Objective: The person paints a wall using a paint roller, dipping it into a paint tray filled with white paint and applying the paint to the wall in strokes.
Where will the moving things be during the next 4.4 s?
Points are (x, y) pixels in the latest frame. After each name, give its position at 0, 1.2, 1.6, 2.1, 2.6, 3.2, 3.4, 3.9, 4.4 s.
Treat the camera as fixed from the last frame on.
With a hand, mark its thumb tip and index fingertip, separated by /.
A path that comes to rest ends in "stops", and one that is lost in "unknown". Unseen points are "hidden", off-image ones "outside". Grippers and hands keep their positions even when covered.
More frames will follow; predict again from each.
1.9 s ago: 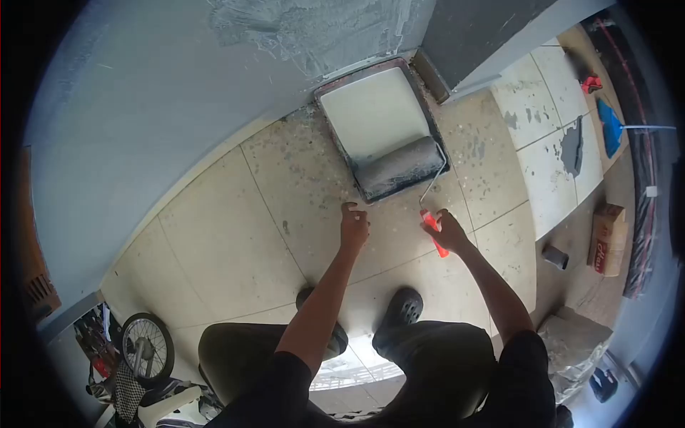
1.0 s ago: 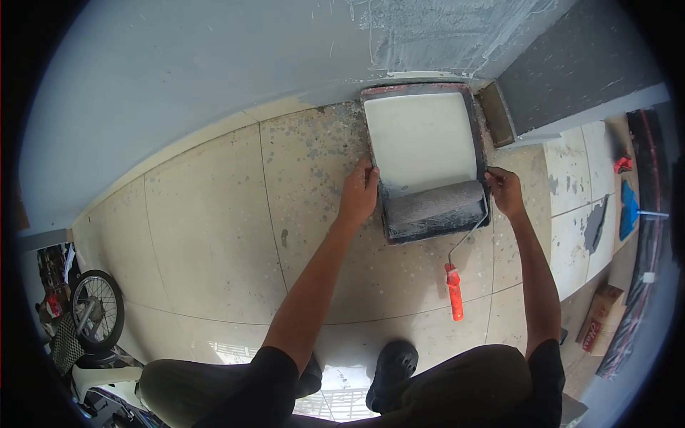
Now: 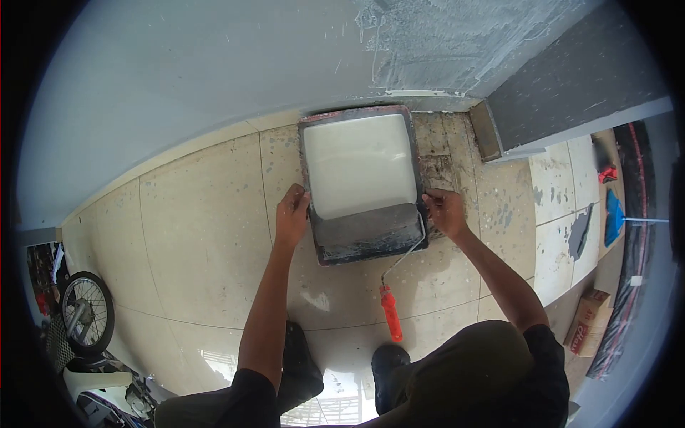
paint tray: (363, 184) (321, 184) stops
paint roller with orange handle: (369, 228) (323, 224) (323, 224) (317, 206) (313, 151) (310, 153) (311, 163) (310, 143) (313, 139)
left hand: (306, 193)/(305, 198) (256, 192)/(252, 193) (116, 287)/(114, 259) (125, 292)/(91, 241) (127, 281)/(97, 237) (138, 278)/(111, 235) (140, 279)/(113, 236) (136, 284)/(110, 242) (140, 278)/(116, 237)
right hand: (425, 197)/(426, 200) (381, 194)/(387, 200) (341, 318)/(363, 313) (321, 298)/(328, 301) (313, 236)/(319, 240) (310, 234)/(319, 243) (312, 246)/(322, 257) (307, 221)/(316, 229) (310, 211)/(316, 219)

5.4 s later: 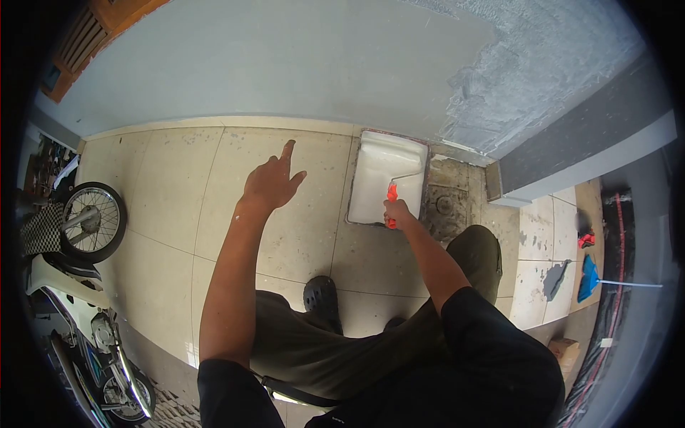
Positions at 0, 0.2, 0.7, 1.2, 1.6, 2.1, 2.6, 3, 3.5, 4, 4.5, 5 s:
paint roller with orange handle: (391, 156) (389, 159) (391, 157) (392, 182) (388, 203) (384, 212) (386, 207) (384, 199) (380, 214) stops
left hand: (301, 174)/(287, 142) (303, 174)/(290, 142) (303, 174)/(290, 143) (307, 175)/(295, 144) (313, 175)/(303, 145) (315, 176)/(307, 147) (315, 175)/(306, 148) (312, 175)/(304, 147) (316, 174)/(307, 145) stops
right hand: (382, 202)/(386, 208) (382, 205)/(386, 212) (384, 207)/(388, 214) (389, 237)/(393, 246) (385, 260)/(390, 269) (385, 265)/(386, 279) (387, 260)/(384, 274) (387, 247)/(384, 262) (386, 263)/(384, 277) (390, 263)/(389, 279) (385, 259)/(385, 274) (390, 253)/(388, 269)

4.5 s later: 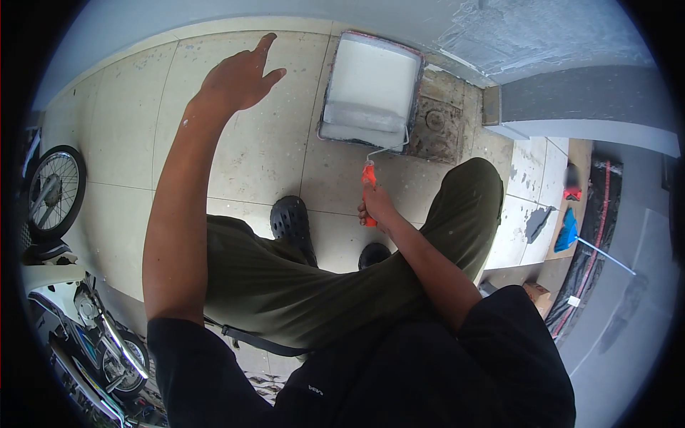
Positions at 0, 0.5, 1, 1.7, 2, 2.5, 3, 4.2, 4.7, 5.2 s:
paint roller with orange handle: (364, 118) (367, 114) (365, 124) (393, 96) (449, 19) outside outside hidden outside hidden
left hand: (278, 69)/(269, 36) (280, 69)/(269, 36) (281, 69)/(273, 35) (281, 64)/(271, 30) (291, 65)/(276, 30) (293, 62)/(277, 27) (302, 65)/(288, 30) (297, 69)/(283, 35) (298, 67)/(284, 33) (290, 72)/(276, 37)
right hand: (366, 178)/(365, 196) (372, 172)/(369, 191) (367, 184)/(364, 202) (386, 174)/(380, 193) (429, 105)/(418, 125) (442, 51)/(430, 68) (448, 38)/(433, 55) outside/(463, 16) (427, 40)/(416, 59) unknown

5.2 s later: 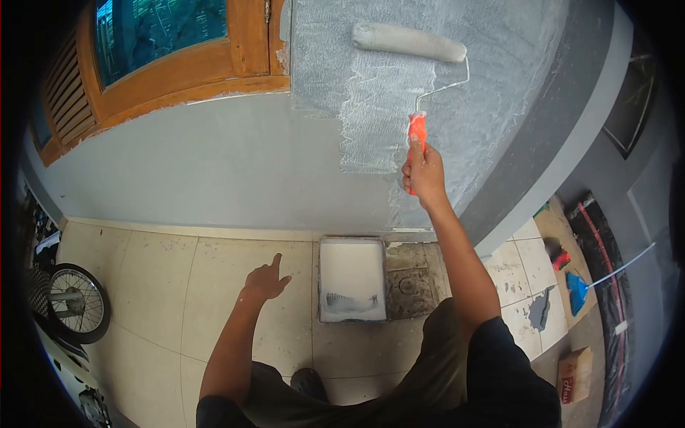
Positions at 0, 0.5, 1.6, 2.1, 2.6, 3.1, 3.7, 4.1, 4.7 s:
paint roller with orange handle: (409, 42) (399, 151) outside (395, 152) (381, 161) (350, 52) (346, 180) (341, 100) (337, 196)
right hand: (414, 135)/(412, 159) (401, 226)/(398, 238) (468, 63)/(451, 77) (391, 229)/(387, 243) (391, 236)/(390, 240) (363, 152)/(362, 166) (344, 249)/(345, 257) (341, 194)/(342, 204) (340, 260)/(340, 270)

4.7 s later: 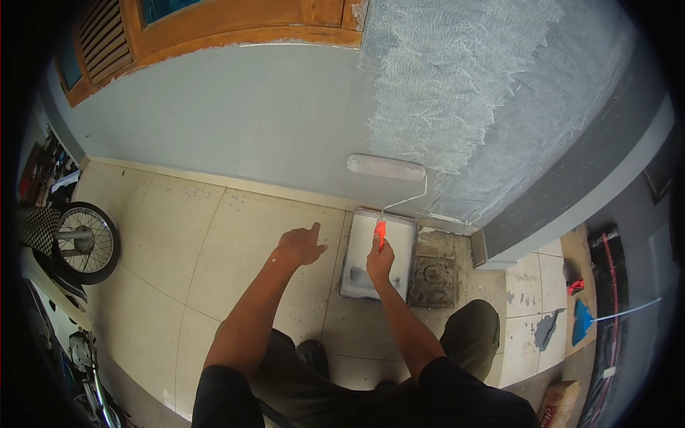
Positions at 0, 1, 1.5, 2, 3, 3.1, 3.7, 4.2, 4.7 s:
paint roller with orange handle: (386, 168) (383, 197) (402, 136) (406, 189) (429, 163) (419, 181) (401, 209) (433, 146) (434, 153)
left hand: (325, 248)/(314, 228) (328, 247)/(317, 225) (332, 245)/(322, 224) (330, 245)/(320, 223) (331, 247)/(322, 226) (330, 247)/(321, 226) (333, 247)/(325, 228) (336, 247)/(329, 228) (331, 246)/(324, 228)
right hand: (377, 235)/(374, 246) (375, 247)/(370, 262) (395, 216)/(389, 231) (401, 246)/(395, 260) (420, 231)/(412, 244) (411, 240)/(403, 254) (397, 248)/(394, 262) (427, 219)/(419, 231) (429, 225)/(421, 240)

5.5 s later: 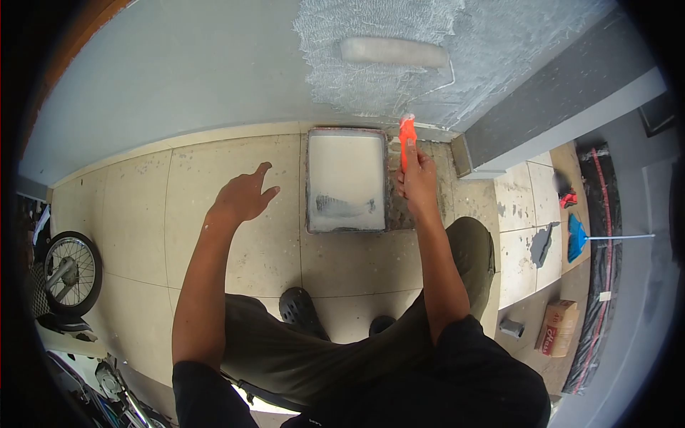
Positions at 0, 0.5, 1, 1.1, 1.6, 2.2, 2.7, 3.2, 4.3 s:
paint roller with orange handle: (393, 52) (408, 54) (379, 111) (386, 97) outside (397, 123) (435, 40) (408, 52) (365, 42)
left hand: (275, 189)/(265, 168) (272, 187)/(261, 165) (274, 192)/(266, 171) (274, 192)/(265, 168) (277, 189)/(268, 168) (279, 190)/(271, 168) (291, 191)/(284, 168) (282, 193)/(273, 170) (288, 187)/(281, 165)
right hand: (411, 141)/(403, 160) (419, 141)/(411, 159) (391, 168)/(388, 185) (395, 164)/(390, 181) (472, 86)/(461, 110) (409, 168)/(406, 183) (445, 133)/(434, 151) (408, 138)/(400, 160) (370, 135)/(364, 151)

